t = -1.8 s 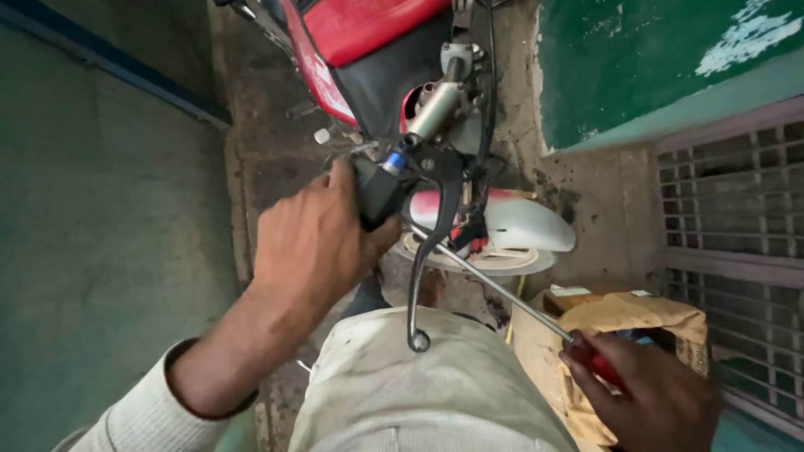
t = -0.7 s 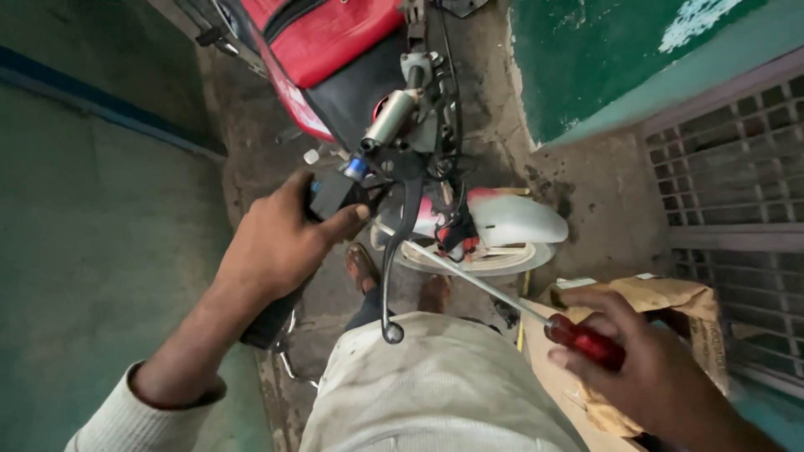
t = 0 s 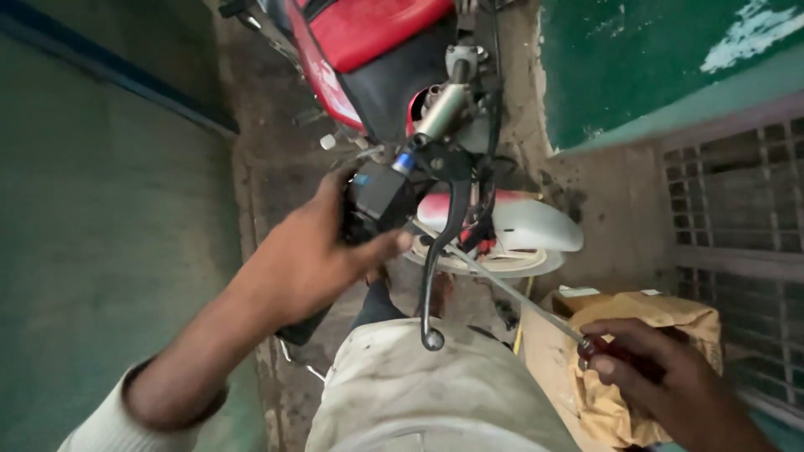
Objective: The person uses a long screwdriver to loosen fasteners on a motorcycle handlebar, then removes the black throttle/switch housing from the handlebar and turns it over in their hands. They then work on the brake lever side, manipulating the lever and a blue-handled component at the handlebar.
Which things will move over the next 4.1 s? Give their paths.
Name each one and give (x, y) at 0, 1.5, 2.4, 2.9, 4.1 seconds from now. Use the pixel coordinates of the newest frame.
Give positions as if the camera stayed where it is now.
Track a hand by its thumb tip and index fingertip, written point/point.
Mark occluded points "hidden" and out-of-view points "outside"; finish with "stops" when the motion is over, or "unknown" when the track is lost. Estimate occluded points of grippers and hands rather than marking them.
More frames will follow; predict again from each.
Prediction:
long red-handled screwdriver: (534, 308) (511, 309) (515, 294) (514, 292) (528, 282)
black throttle grip with switch housing: (364, 220) (373, 207) (361, 211) (343, 237) (348, 244)
left hand: (405, 235)/(352, 173) (408, 231)/(363, 176) (390, 245)/(320, 176) (355, 277)/(322, 231) (408, 203)/(402, 190)
right hand: (595, 358)/(595, 335) (569, 374)/(565, 333) (580, 361)/(575, 324) (573, 356)/(568, 316) (592, 329)/(578, 293)

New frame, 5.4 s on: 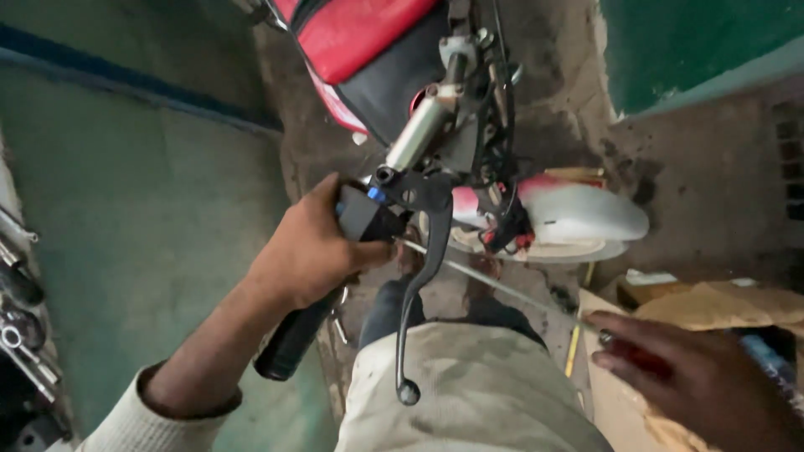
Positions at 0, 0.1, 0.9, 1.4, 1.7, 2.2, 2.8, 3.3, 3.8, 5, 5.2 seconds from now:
long red-handled screwdriver: (538, 305) (543, 300) (595, 267) (553, 213) (532, 199) (561, 223) (546, 302) (513, 294) (518, 292) (530, 291) (528, 289)
black throttle grip with switch housing: (354, 229) (362, 224) (347, 247) (339, 256) (349, 255) (363, 214) (371, 208) (347, 241) stops
left hand: (389, 250)/(360, 212) (396, 244)/(352, 200) (350, 310)/(346, 288) (344, 339)/(289, 286) (345, 305)/(333, 274) (397, 232)/(358, 180) (402, 226)/(359, 180) (349, 311)/(305, 280) (308, 272)/(325, 253) (370, 327)/(300, 260) (352, 317)/(332, 284)
right hand: (604, 369)/(594, 322) (614, 364)/(602, 315) (617, 337)/(622, 318) (579, 311)/(585, 277) (554, 303)/(551, 272) (578, 319)/(574, 288) (590, 372)/(591, 345) (566, 357)/(566, 317) (568, 355)/(574, 314) (593, 352)/(586, 317) (581, 351)/(586, 315)

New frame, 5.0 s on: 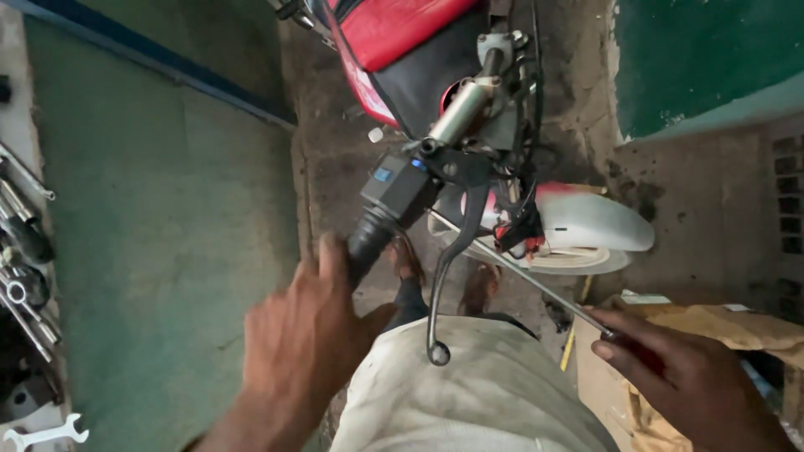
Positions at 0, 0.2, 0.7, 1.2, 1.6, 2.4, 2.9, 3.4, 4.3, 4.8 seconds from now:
long red-handled screwdriver: (543, 289) (541, 287) (536, 296) (534, 298) (532, 297) (534, 292) (540, 289) (547, 295) (581, 303) (543, 279)
black throttle grip with switch housing: (374, 230) (369, 227) (361, 238) (393, 197) (397, 195) (363, 230) (387, 195) (387, 193) (394, 176) (393, 180)
left hand: (390, 309)/(324, 239) (373, 298)/(352, 266) (352, 305)/(319, 250) (421, 221)/(384, 174) (423, 211)/(384, 155) (347, 288)/(313, 226) (422, 231)/(372, 140) (412, 222)/(373, 159) (420, 211)/(380, 142) (428, 203)/(393, 156)
right hand: (604, 351)/(597, 318) (592, 349)/(597, 315) (591, 355)/(589, 320) (580, 359)/(581, 312) (578, 359)/(581, 313) (586, 359)/(588, 319) (605, 364)/(625, 328) (609, 357)/(621, 343) (658, 346)/(634, 337) (605, 368)/(616, 319)

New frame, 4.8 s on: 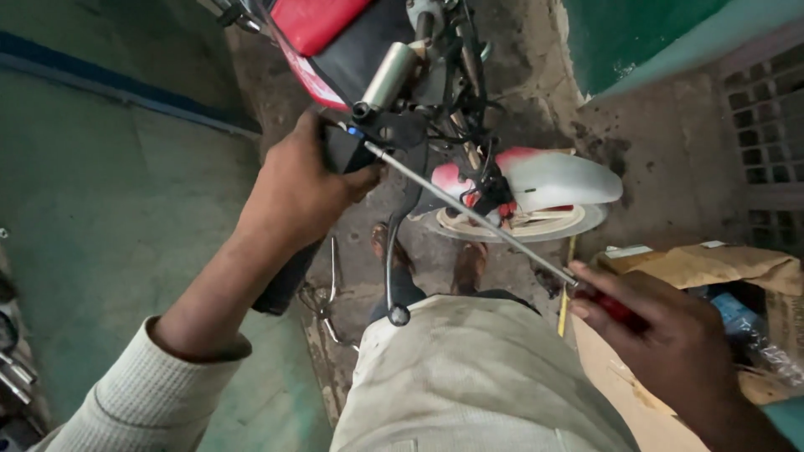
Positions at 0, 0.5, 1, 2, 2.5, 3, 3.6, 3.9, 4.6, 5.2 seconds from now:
long red-handled screwdriver: (507, 237) (499, 252) (505, 242) (367, 239) (314, 238) (280, 148) (293, 133) (295, 129) (290, 110) (290, 110)
black throttle grip with switch housing: (344, 158) (342, 168) (332, 179) (440, 259) (426, 279) (452, 265) (480, 284) (481, 288) (479, 316) (493, 313)
left hand: (376, 172)/(337, 132) (376, 179)/(336, 132) (362, 196)/(346, 138) (392, 184)/(444, 167) (301, 249)/(317, 235) (267, 161)/(275, 149) (282, 144)/(293, 134) (285, 137)/(296, 130) (286, 121)/(296, 114) (285, 122)/(298, 114)
right hand: (575, 313)/(580, 265) (575, 330)/(579, 278) (591, 323)/(604, 278) (583, 387)/(569, 379) (305, 309)/(342, 279) (400, 199)/(469, 208) (431, 228)/(481, 247) (443, 238)/(494, 249) (430, 277)/(449, 312) (460, 301)/(494, 320)

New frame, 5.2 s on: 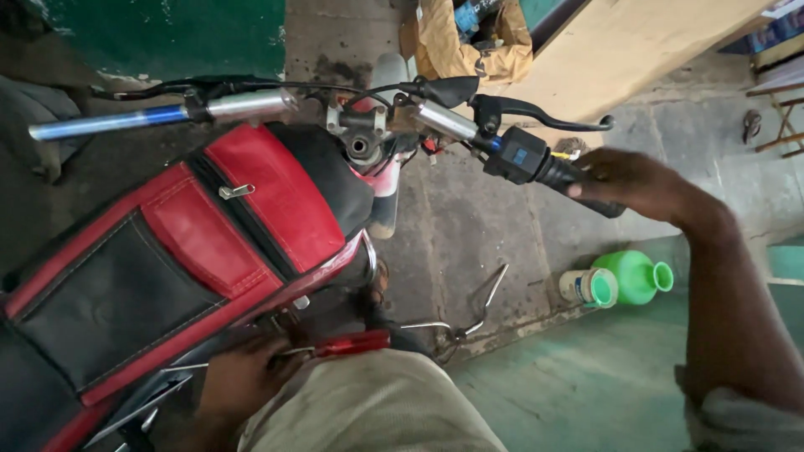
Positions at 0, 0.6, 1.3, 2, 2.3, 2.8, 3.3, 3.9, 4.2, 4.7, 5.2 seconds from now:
long red-handled screwdriver: (284, 354) (278, 359) (283, 364) (284, 366) (285, 375) (357, 391) (543, 285) (556, 170) (547, 139) (554, 145) (523, 153)
black throttle grip with switch housing: (555, 173) (539, 172) (510, 168) (550, 191) (546, 208) (528, 245) (431, 257) (509, 231) (500, 255) (474, 275) (485, 259)
left hand: (300, 362)/(289, 346) (297, 369)/(287, 353) (306, 371)/(298, 353) (308, 374)/(292, 362) (307, 381)/(294, 366) (389, 399)/(361, 386) (469, 294)/(455, 276) (535, 193)/(436, 191) (533, 214)/(454, 224) (502, 236)/(438, 257) (520, 227)/(456, 243)
right hand: (570, 193)/(577, 170) (528, 195)/(546, 128) (486, 194)/(513, 144) (541, 222)/(562, 198) (570, 221)/(582, 188) (592, 279)/(599, 229) (585, 272)/(562, 253) (627, 158)/(600, 134) (610, 106)/(597, 89) (609, 107)/(589, 84) (592, 106)/(561, 94)

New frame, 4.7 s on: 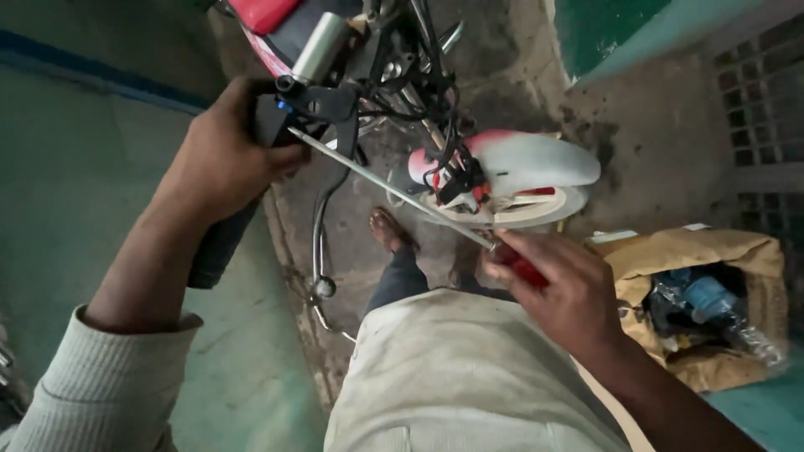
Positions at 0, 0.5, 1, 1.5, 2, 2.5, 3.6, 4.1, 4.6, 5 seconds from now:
long red-handled screwdriver: (421, 206) (432, 213) (489, 266) (420, 235) (425, 233) (424, 221) (426, 237) (427, 226) (414, 227) (432, 209)
black throttle grip with switch housing: (266, 136) (282, 143) (282, 156) (275, 144) (278, 142) (259, 161) (256, 162) (247, 156) (225, 145) (221, 146)
left hand: (303, 151)/(270, 91) (315, 167)/(282, 99) (303, 192)/(248, 105) (306, 167)/(244, 107) (301, 174)/(245, 108) (292, 190)/(254, 101) (291, 188)/(255, 109) (280, 185)/(254, 103) (268, 170)/(229, 86) (262, 168)/(232, 91)
right hand: (490, 271)/(499, 229) (506, 277)/(509, 239) (545, 319)/(541, 290) (471, 291)/(473, 253) (481, 287)/(479, 255) (494, 267)/(510, 240) (490, 296)/(495, 262) (493, 274)/(488, 248) (467, 287)/(479, 244) (486, 246)/(471, 227)

